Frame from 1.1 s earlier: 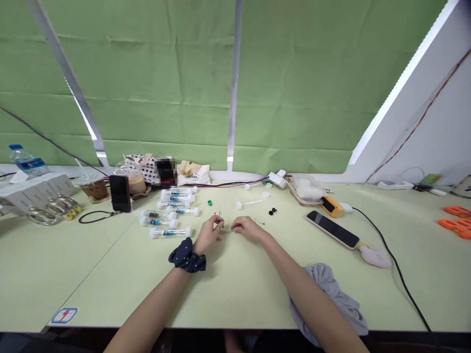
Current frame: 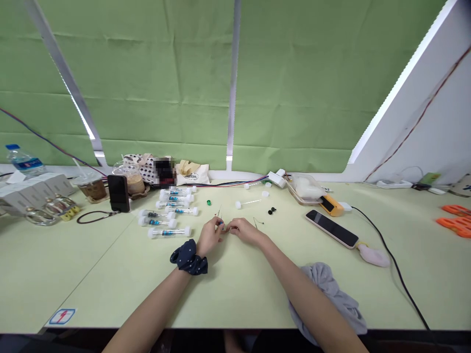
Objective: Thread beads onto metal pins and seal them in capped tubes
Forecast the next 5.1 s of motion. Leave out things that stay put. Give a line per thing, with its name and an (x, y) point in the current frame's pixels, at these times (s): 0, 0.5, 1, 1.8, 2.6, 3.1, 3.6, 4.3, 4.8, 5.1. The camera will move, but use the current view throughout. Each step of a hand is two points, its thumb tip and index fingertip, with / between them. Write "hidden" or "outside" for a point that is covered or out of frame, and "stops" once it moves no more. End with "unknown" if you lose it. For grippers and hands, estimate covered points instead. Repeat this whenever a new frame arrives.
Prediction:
right hand: (233, 231)/(227, 233) (232, 231)/(226, 233) (232, 230)/(226, 233) (230, 231)/(226, 233) (232, 218)/(227, 219) stops

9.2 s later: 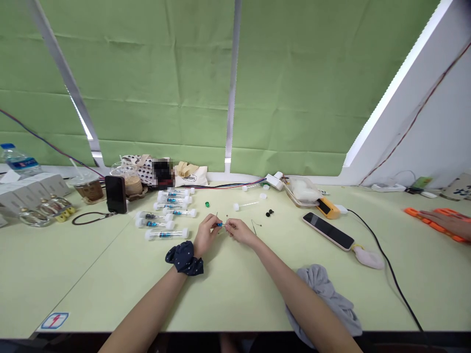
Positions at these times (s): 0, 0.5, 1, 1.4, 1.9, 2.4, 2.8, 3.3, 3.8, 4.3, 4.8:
metal pin with blue beads: (219, 225) (219, 224) (212, 216) (213, 217) (216, 217) (217, 219) (220, 220) stops
small black bead: (267, 215) (267, 215) (267, 215) (267, 215) (264, 215) (261, 215) (241, 217) (227, 221) stops
bent silver metal pin: (227, 222) (225, 224) (225, 230) (231, 232) (231, 232) (231, 232) (231, 232) hidden hidden hidden hidden
left hand: (222, 226)/(223, 226) (221, 228)/(221, 227) (216, 219)/(214, 215) (213, 217)/(213, 214) (216, 219)/(215, 216) (217, 221)/(217, 218) (219, 224)/(218, 219) (220, 225)/(219, 222) (222, 226)/(218, 223) stops
right hand: (225, 226)/(229, 231) (225, 226)/(228, 232) (230, 230)/(231, 233) (248, 214)/(248, 212) (264, 217)/(262, 216) (260, 217)/(258, 216) (236, 220)/(237, 218) (226, 227)/(226, 222) (229, 221)/(228, 221) (228, 219)/(229, 220) (229, 216)/(229, 220)

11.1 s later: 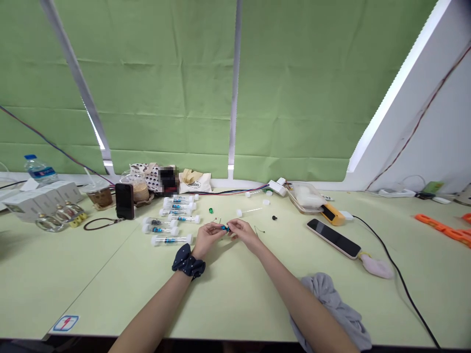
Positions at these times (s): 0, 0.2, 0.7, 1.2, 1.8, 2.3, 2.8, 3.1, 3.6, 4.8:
metal pin with blue beads: (224, 227) (225, 229) (225, 229) (226, 229) (222, 229) (240, 221) (269, 211) (266, 207) (245, 218) (224, 215)
clear tube with white end: (249, 211) (249, 211) (249, 211) (249, 211) (249, 211) (249, 211) (252, 210) (237, 216) (235, 222) (222, 217)
left hand: (225, 232)/(223, 228) (226, 233)/(224, 228) (226, 233)/(225, 228) (227, 233)/(225, 227) (227, 230)/(226, 227) (242, 222)/(243, 218) (245, 215)/(244, 211) (239, 220)/(239, 215) (233, 226)/(234, 224) (218, 224)/(218, 219)
right hand: (231, 224)/(229, 228) (231, 224)/(229, 224) (230, 223)/(228, 225) (231, 223)/(229, 225) (226, 229)/(228, 224) (253, 209)/(248, 212) (289, 206)/(280, 208) (286, 203)/(278, 207) (261, 205)/(256, 211) (243, 231)/(242, 233)

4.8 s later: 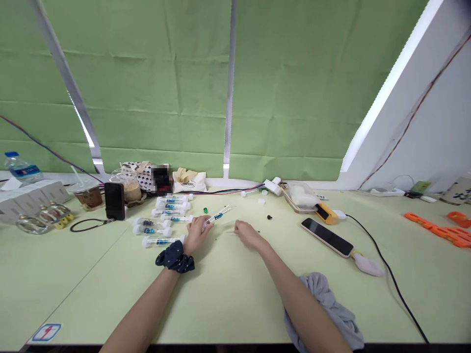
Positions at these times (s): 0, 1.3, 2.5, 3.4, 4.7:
metal pin with blue beads: (219, 215) (223, 215) (225, 221) (226, 227) (226, 227)
clear tube with white end: (216, 217) (220, 216) (223, 219) (228, 223) (226, 225)
white tube cap: (261, 201) (261, 201) (243, 212) (242, 214) (240, 214)
left hand: (212, 224)/(212, 220) (218, 225)/(219, 221) (218, 227)/(219, 221) (222, 230)/(223, 232) (224, 230)/(222, 230)

